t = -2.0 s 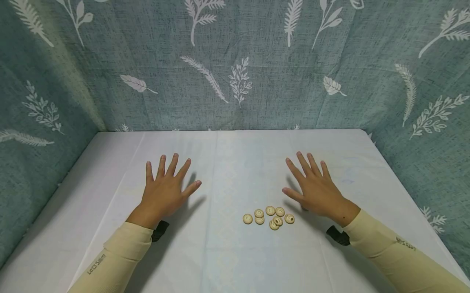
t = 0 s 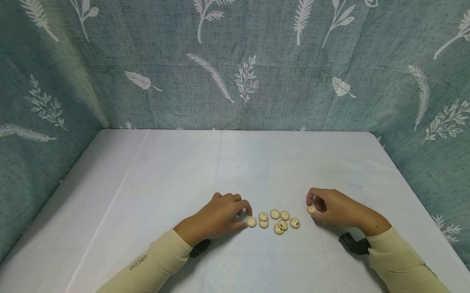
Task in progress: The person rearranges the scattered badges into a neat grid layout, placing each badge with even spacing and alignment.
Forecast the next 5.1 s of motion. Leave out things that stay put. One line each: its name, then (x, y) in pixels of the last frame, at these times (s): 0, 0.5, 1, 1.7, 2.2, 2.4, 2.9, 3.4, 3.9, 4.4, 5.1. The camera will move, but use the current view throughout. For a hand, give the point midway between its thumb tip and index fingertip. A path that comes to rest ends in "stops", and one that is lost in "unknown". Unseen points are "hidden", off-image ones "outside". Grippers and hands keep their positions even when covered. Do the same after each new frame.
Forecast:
round gold badge: (311, 209) (311, 208) (311, 208) (310, 208) (300, 202) (294, 201) (285, 196) (277, 192) (269, 187) (264, 185) (262, 185)
right hand: (303, 210) (304, 209) (305, 208) (303, 209) (293, 203) (288, 203) (279, 196) (271, 193) (262, 188) (257, 186) (256, 186)

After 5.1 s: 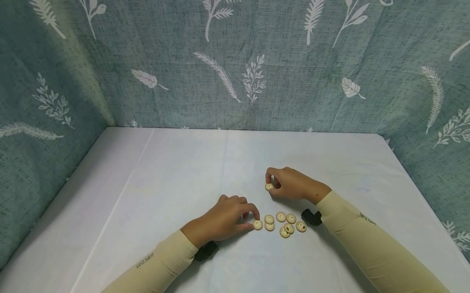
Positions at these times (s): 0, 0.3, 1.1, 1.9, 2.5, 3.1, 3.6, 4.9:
right hand: (262, 187) (263, 186) (273, 197) (276, 213) (276, 217) (276, 217) (276, 217) (275, 208)

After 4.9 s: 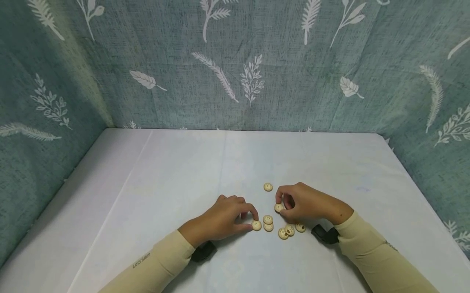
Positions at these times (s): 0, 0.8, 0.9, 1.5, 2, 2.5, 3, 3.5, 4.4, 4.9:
round gold badge: (279, 208) (281, 199) (281, 196) (280, 190) stops
right hand: (273, 208) (276, 199) (276, 198) (273, 191) (274, 189) (274, 189) (277, 191) (281, 209) (283, 218) (284, 218)

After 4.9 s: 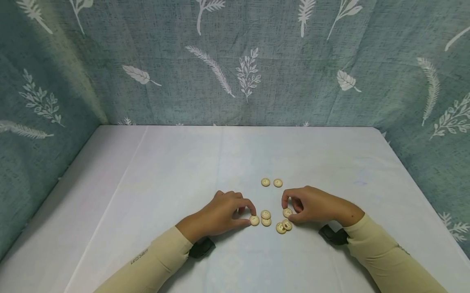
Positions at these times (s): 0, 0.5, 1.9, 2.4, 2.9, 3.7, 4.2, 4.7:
round gold badge: (287, 212) (287, 213) (288, 198) (291, 194) (293, 191) (292, 185) stops
right hand: (281, 213) (280, 214) (282, 200) (285, 195) (286, 191) (284, 186) stops

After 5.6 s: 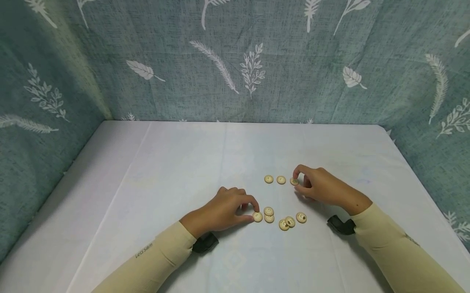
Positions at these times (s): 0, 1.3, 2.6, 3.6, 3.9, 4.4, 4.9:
round gold badge: (269, 212) (269, 212) (269, 212) (269, 199) (269, 197) (269, 194) (267, 192)
right hand: (288, 185) (266, 209) (263, 212) (263, 201) (262, 198) (262, 195) (261, 194)

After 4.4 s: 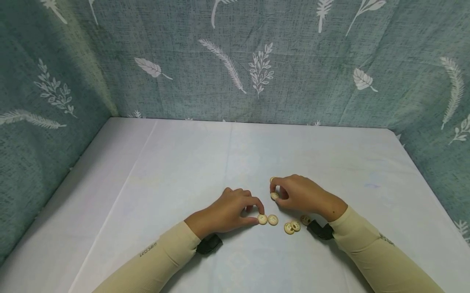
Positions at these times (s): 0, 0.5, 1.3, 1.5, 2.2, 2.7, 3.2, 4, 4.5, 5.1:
right hand: (268, 197) (267, 196) (267, 195) (267, 195) (276, 199) (285, 204) (294, 210) (297, 218) stops

